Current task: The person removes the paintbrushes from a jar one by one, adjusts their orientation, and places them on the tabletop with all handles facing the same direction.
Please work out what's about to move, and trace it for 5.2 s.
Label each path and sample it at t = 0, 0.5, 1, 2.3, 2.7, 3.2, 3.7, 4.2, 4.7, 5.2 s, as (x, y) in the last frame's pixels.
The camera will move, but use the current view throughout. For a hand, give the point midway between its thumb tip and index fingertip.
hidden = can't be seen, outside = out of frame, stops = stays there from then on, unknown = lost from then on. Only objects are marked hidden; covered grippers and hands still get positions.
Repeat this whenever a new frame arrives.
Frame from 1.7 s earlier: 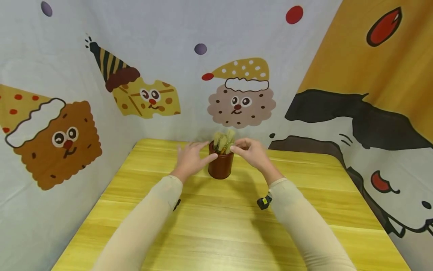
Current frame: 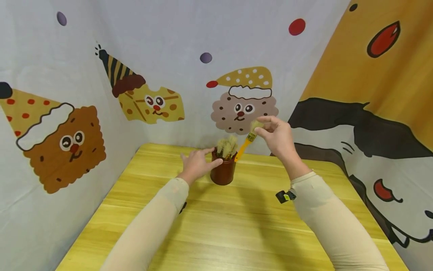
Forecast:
narrow yellow-handled paintbrush: (248, 141) (255, 160) (245, 183) (240, 193) stops
right hand: (257, 125) (261, 141) (247, 161) (239, 176) (239, 176) (240, 171) (242, 139) (232, 138) (232, 138) (233, 131)

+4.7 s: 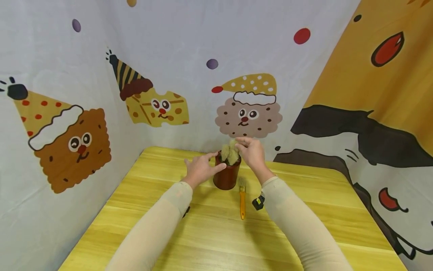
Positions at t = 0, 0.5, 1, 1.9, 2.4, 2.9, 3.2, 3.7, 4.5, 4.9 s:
yellow-handled paintbrush: (233, 148) (233, 144) (234, 141) (272, 160) (267, 185) (264, 197) (263, 200) (256, 202) (250, 198) (250, 198)
right hand: (236, 142) (237, 135) (242, 126) (286, 132) (275, 157) (266, 169) (264, 173) (258, 176) stops

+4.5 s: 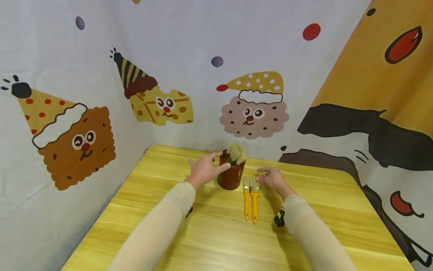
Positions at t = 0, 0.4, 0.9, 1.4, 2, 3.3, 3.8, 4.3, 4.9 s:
yellow-handled paintbrush: hidden hidden hidden hidden (240, 158) (272, 146) (272, 185) (268, 199) (267, 201)
right hand: (258, 176) (261, 174) (264, 163) (246, 153) (240, 153) (284, 127) (279, 162) (272, 177) (271, 182)

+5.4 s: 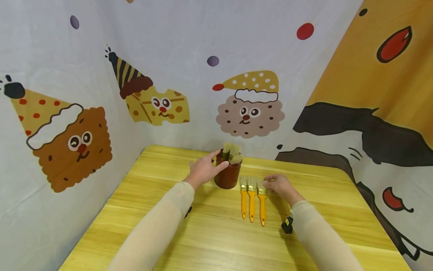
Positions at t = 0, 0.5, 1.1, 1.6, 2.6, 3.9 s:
right hand: (265, 183) (265, 182) (267, 180) (265, 168) (251, 163) (246, 166)

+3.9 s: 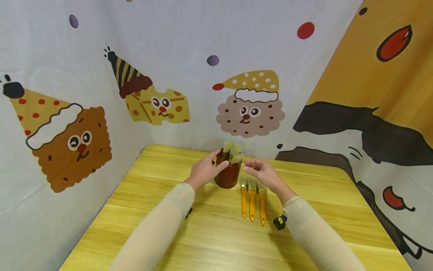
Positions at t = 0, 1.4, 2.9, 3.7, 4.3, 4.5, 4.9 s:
yellow-handled paintbrush: hidden (233, 158) (268, 142) (289, 174) (280, 189) (277, 192) (272, 198)
right hand: (246, 166) (235, 158) (281, 131) (294, 154) (282, 168) (279, 172) (274, 180)

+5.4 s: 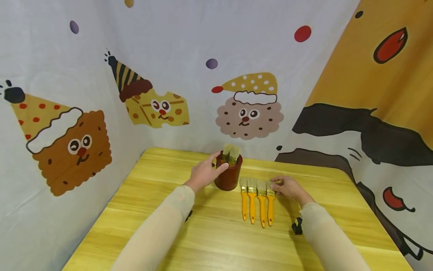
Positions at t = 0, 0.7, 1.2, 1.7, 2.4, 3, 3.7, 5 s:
wide yellow-handled paintbrush: (233, 157) (233, 157) (233, 157) (233, 157) (231, 157) (230, 155) (255, 140) (281, 202)
right hand: (272, 185) (272, 182) (273, 180) (259, 157) (233, 148) (231, 151) (264, 126) (287, 185)

